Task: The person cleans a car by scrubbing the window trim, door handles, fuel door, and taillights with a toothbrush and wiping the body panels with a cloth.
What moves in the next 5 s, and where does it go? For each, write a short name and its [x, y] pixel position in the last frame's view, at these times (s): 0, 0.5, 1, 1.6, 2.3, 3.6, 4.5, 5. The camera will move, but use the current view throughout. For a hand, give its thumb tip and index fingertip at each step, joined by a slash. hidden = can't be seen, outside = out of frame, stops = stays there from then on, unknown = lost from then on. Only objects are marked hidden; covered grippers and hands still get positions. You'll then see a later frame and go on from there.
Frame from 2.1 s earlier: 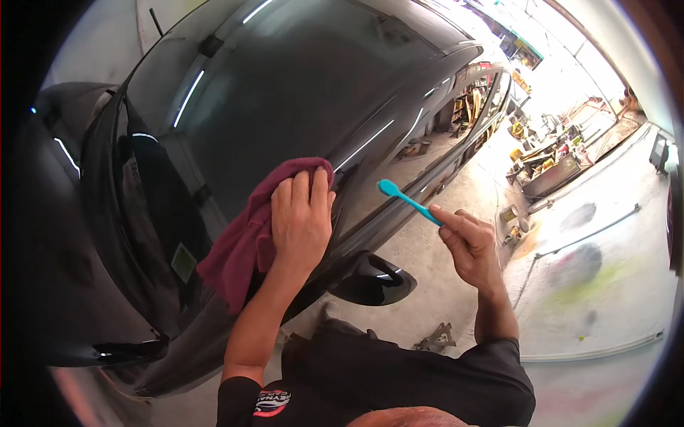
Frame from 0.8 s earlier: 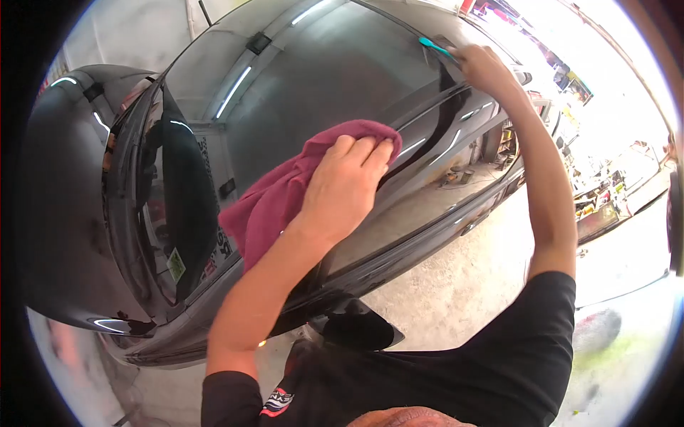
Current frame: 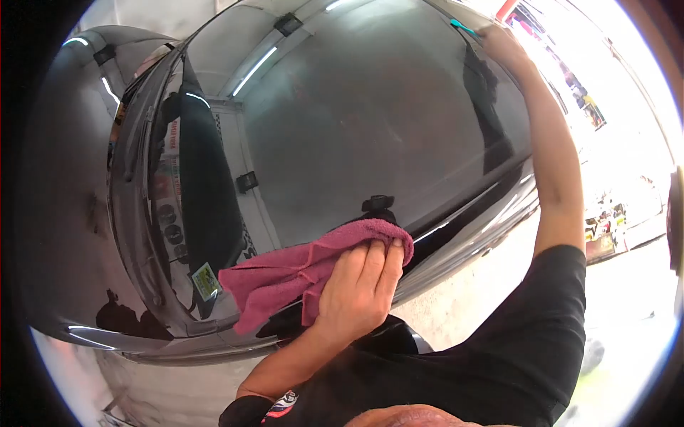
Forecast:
teal toothbrush: [467, 31] [556, 141] [563, 149] [566, 145] [544, 123] [570, 210] [569, 213] [562, 222]
maroon cloth: [302, 270] [309, 277] [313, 279] [314, 280] [313, 280] [472, 91] [241, 143] [392, 155]
left hand: [391, 268]/[395, 241] [397, 271]/[400, 247] [397, 271]/[401, 247] [398, 271]/[400, 247] [400, 272]/[403, 249] [529, 126]/[519, 106] [276, 158]/[268, 147] [476, 192]/[466, 164]
right hand: [487, 40]/[474, 29] [577, 159]/[567, 143] [575, 161]/[569, 151] [581, 160]/[574, 149] [555, 137]/[549, 124] [570, 241]/[573, 221] [571, 244]/[573, 223] [562, 253]/[565, 231]

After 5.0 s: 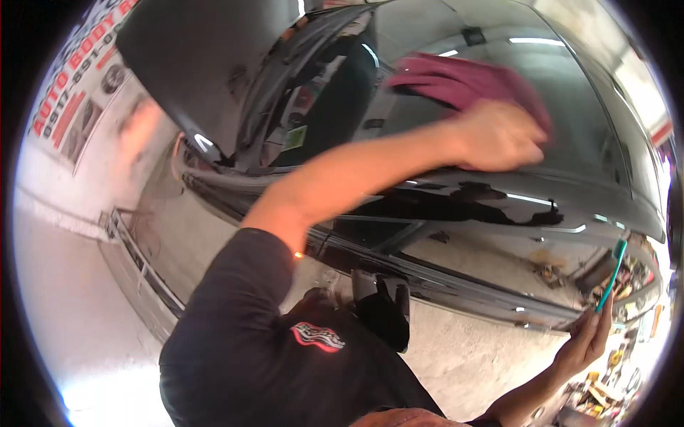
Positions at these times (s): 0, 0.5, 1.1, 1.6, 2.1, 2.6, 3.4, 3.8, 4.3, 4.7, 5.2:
teal toothbrush: [612, 278] [583, 354] [525, 372] [455, 419] outside outside [531, 411] [568, 401] [589, 336] [588, 318] [592, 317]
maroon cloth: [470, 88] [275, 94] [537, 115] [543, 274] [468, 412] [579, 302] [570, 321] [612, 303] [579, 317] [573, 314] [575, 313]
left hand: [533, 157]/[535, 137] [283, 102]/[283, 97] [558, 175]/[572, 177] [571, 269]/[582, 252] [502, 396]/[501, 398] [578, 305]/[595, 298] [571, 319]/[581, 318] [614, 299]/[624, 297] [577, 323]/[583, 320] [571, 322]/[577, 320] [572, 322]/[577, 320]
right hand: [596, 316]/[610, 294] [572, 368]/[588, 352] [498, 400]/[518, 386] [438, 426]/[449, 422] outside outside [527, 417]/[529, 412] [563, 408]/[565, 403] [585, 348]/[589, 340] [589, 330]/[591, 322] [595, 328]/[595, 318]

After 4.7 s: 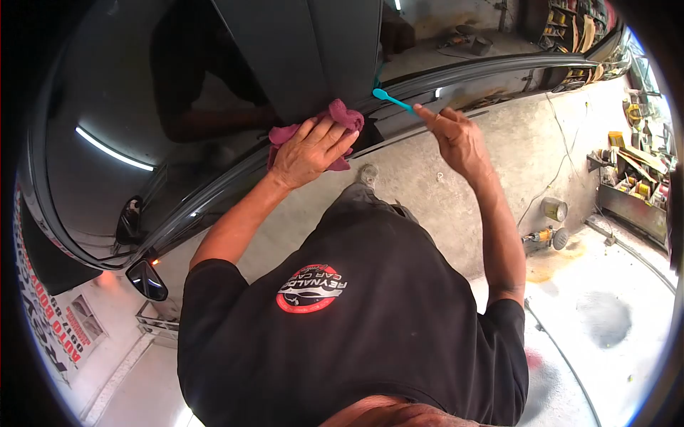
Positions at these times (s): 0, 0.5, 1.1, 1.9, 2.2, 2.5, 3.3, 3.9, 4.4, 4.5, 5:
teal toothbrush: [400, 104] [408, 94] [549, 154] [492, 72] [406, 86] [409, 74] [558, 63] [589, 65] [589, 67] [592, 72] [605, 113]
maroon cloth: [321, 135] [322, 130] [488, 86] [378, 153] [403, 154] [388, 145] [437, 85] [528, 74] [553, 69] [555, 68] [579, 73]
left hand: [335, 149]/[354, 133] [337, 147]/[354, 132] [499, 93]/[513, 75] [381, 152]/[382, 127] [403, 155]/[405, 133] [391, 147]/[394, 124] [435, 91]/[445, 74] [527, 78]/[536, 66] [554, 76]/[565, 65] [557, 76]/[567, 65] [585, 82]/[593, 76]
right hand: [436, 125]/[418, 105] [457, 111]/[426, 92] [553, 175]/[554, 161] [522, 86]/[506, 70] [447, 92]/[421, 80] [448, 79]/[422, 64] [582, 77]/[568, 61] [601, 86]/[597, 69] [602, 85]/[596, 72] [601, 87]/[598, 75] [606, 128]/[605, 119]

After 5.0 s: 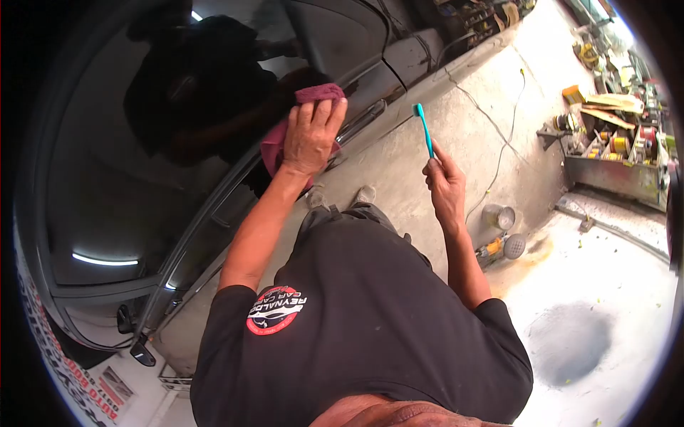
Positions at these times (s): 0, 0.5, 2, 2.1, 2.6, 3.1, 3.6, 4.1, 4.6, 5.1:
teal toothbrush: [426, 132] [428, 139] [319, 171] [311, 180] [349, 179] [396, 158] [389, 144] [389, 146] [382, 143] [374, 141]
maroon cloth: [299, 128] [333, 126] [286, 230] [283, 234] [285, 234] [350, 212] [373, 182] [371, 179] [364, 187] [361, 192]
left hand: [333, 123]/[343, 101] [372, 130]/[386, 115] [281, 226]/[294, 221] [277, 229]/[289, 226] [279, 229]/[291, 226] [346, 180]/[353, 167] [362, 156]/[362, 140] [351, 158]/[355, 149] [340, 166]/[342, 162] [332, 170]/[336, 163]
right hand: [430, 160]/[430, 141] [430, 164]/[430, 146] [310, 186]/[317, 169] [302, 197]/[309, 180] [342, 193]/[343, 181] [396, 179]/[392, 169] [396, 159]/[389, 155] [398, 158]/[390, 155] [394, 151]/[386, 148] [390, 146]/[382, 144]

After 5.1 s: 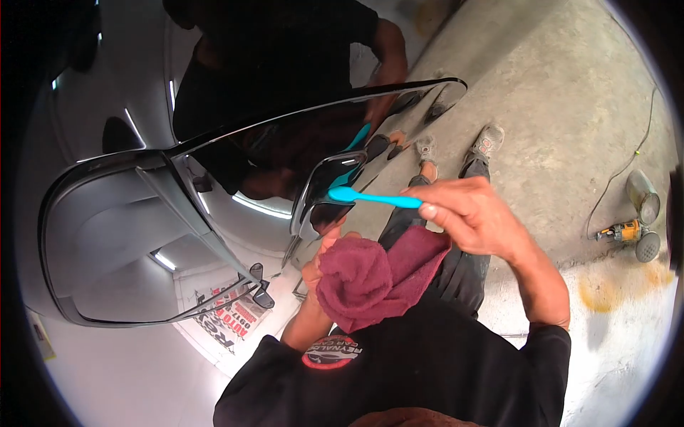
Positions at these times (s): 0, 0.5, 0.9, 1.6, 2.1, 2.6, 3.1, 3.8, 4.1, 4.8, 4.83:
teal toothbrush: [382, 199] [377, 187] [368, 184] [404, 183] [407, 186] [413, 164] [385, 177] [399, 172] [376, 210] [361, 228] [364, 225]
maroon cloth: [376, 278] [379, 276] [379, 274] [379, 276] [383, 274] [398, 287] [407, 308] [426, 307] [427, 302] [400, 311] [399, 311]
left hand: [318, 257]/[344, 214] [320, 263]/[344, 215] [323, 260]/[346, 212] [327, 258]/[355, 215] [334, 254]/[364, 215] [341, 275]/[372, 242] [347, 324]/[381, 315] [395, 323]/[418, 316] [399, 316]/[418, 312] [371, 324]/[394, 318] [370, 325]/[394, 319]
right hand: [422, 208]/[408, 193] [421, 193]/[407, 164] [415, 181]/[399, 154] [437, 191]/[432, 166] [435, 198]/[433, 177] [429, 190]/[419, 174] [404, 201]/[393, 187] [415, 198]/[404, 190] [394, 226]/[385, 222] [374, 244]/[364, 240] [373, 242]/[363, 238]

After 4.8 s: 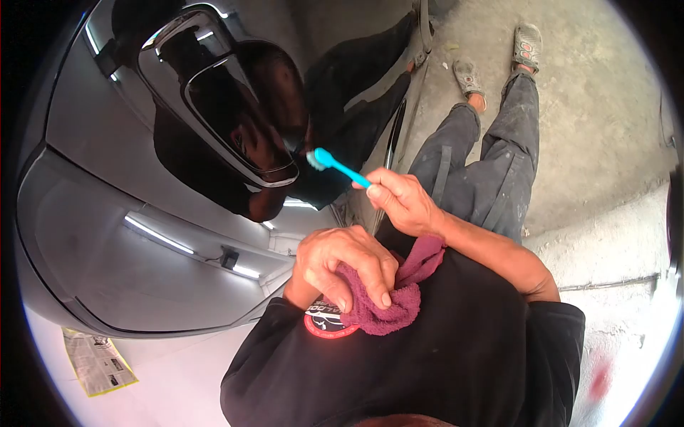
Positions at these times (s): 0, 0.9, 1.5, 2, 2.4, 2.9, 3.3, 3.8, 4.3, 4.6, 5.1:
teal toothbrush: [348, 172] [435, 103] [532, 67] [560, 65] [276, 2] outside outside hidden hidden hidden hidden
maroon cloth: [393, 294] [319, 119] outside [287, 54] [295, 90] [147, 83] hidden hidden [433, 106] [415, 113] [409, 105]
left hand: [342, 318]/[380, 308] [319, 184]/[335, 135] [259, 119]/[269, 29] [298, 152]/[304, 120] [311, 169]/[319, 143] [210, 166]/[180, 91] unknown
right hand: [365, 192]/[356, 191] [452, 142]/[440, 136] [547, 122]/[521, 111] [568, 126]/[539, 110] [365, 26]/[355, 26] [466, 34]/[452, 26] [566, 36]/[544, 27] unknown

